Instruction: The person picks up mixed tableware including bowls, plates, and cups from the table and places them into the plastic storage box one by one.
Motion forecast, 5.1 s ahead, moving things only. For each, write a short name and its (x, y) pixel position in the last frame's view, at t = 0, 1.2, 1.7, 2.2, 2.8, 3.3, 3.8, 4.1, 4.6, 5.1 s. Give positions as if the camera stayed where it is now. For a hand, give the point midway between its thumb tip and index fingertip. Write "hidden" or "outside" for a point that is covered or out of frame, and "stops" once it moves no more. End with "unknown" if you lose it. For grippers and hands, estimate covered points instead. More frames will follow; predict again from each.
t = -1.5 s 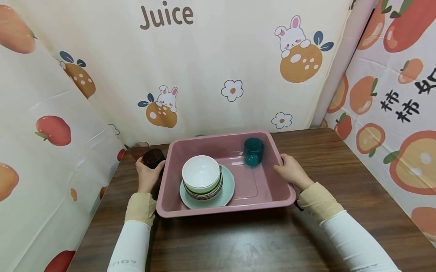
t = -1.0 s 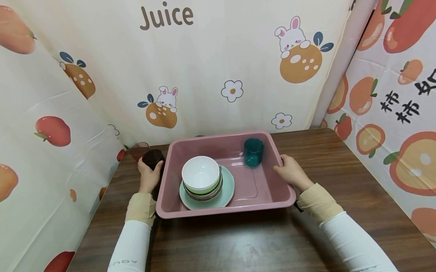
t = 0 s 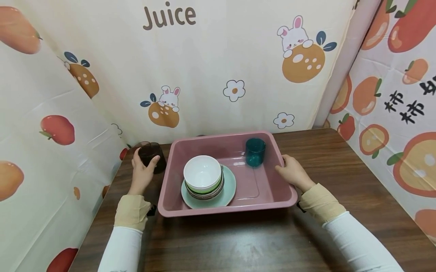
dark gray translucent cup: (153, 158) (161, 143) (180, 144) (206, 151) (223, 157) (223, 157) (223, 155) (231, 150) (247, 144) (263, 143)
left hand: (147, 151) (155, 134) (175, 136) (203, 144) (222, 152) (222, 152) (220, 151) (211, 149) (182, 146) (164, 157)
right hand: (278, 163) (279, 154) (271, 136) (239, 141) (220, 156) (221, 154) (221, 152) (228, 148) (245, 142) (262, 140)

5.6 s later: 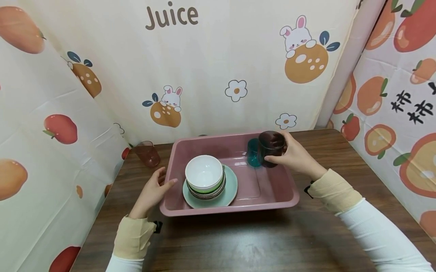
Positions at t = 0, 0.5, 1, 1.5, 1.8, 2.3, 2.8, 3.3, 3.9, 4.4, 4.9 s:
dark gray translucent cup: (271, 149) (270, 155) (267, 157) (265, 162) (264, 164) (262, 166) stops
right hand: (271, 146) (270, 152) (268, 154) (266, 160) (266, 161) (264, 162) (265, 163) (266, 162) (269, 155) (281, 148) (279, 154)

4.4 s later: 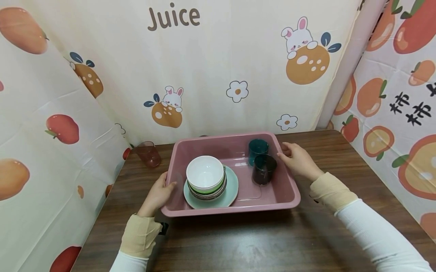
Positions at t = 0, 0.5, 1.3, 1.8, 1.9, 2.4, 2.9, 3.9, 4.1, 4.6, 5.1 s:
pink translucent cup: (149, 155) (149, 155) (149, 155) (149, 155) (149, 155) (149, 155) (149, 154) (152, 155) (153, 155) (149, 146) (159, 138)
left hand: (172, 179) (172, 179) (153, 162) (136, 146) (137, 146) (140, 152) (145, 156) (146, 155) (148, 154) (146, 143) (155, 134)

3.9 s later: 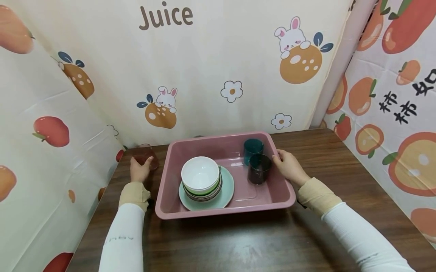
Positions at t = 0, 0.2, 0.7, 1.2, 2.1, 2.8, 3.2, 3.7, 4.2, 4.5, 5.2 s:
pink translucent cup: (145, 157) (146, 157) (141, 148) (151, 139) (194, 148) (211, 163) (218, 166) (224, 168) (229, 171) (230, 172) (235, 168)
left hand: (139, 157) (142, 155) (139, 145) (147, 136) (192, 147) (211, 160) (218, 164) (224, 166) (229, 169) (230, 169) (222, 165)
right hand: (275, 153) (275, 153) (275, 154) (275, 154) (275, 155) (280, 144) (266, 141) (240, 158) (228, 166) (229, 167) (235, 163)

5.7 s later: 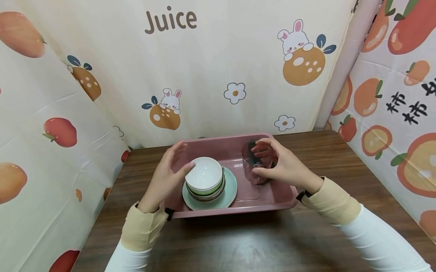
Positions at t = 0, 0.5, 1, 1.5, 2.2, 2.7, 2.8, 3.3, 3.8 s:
pink translucent cup: (258, 161) (268, 166) (271, 172) (272, 174) (269, 180) (268, 183) (268, 183) (268, 186) (266, 188)
left hand: (189, 154) (165, 159) (171, 175) (171, 180) stops
right hand: (255, 158) (266, 163) (270, 167) (270, 171) (267, 176) (267, 181) stops

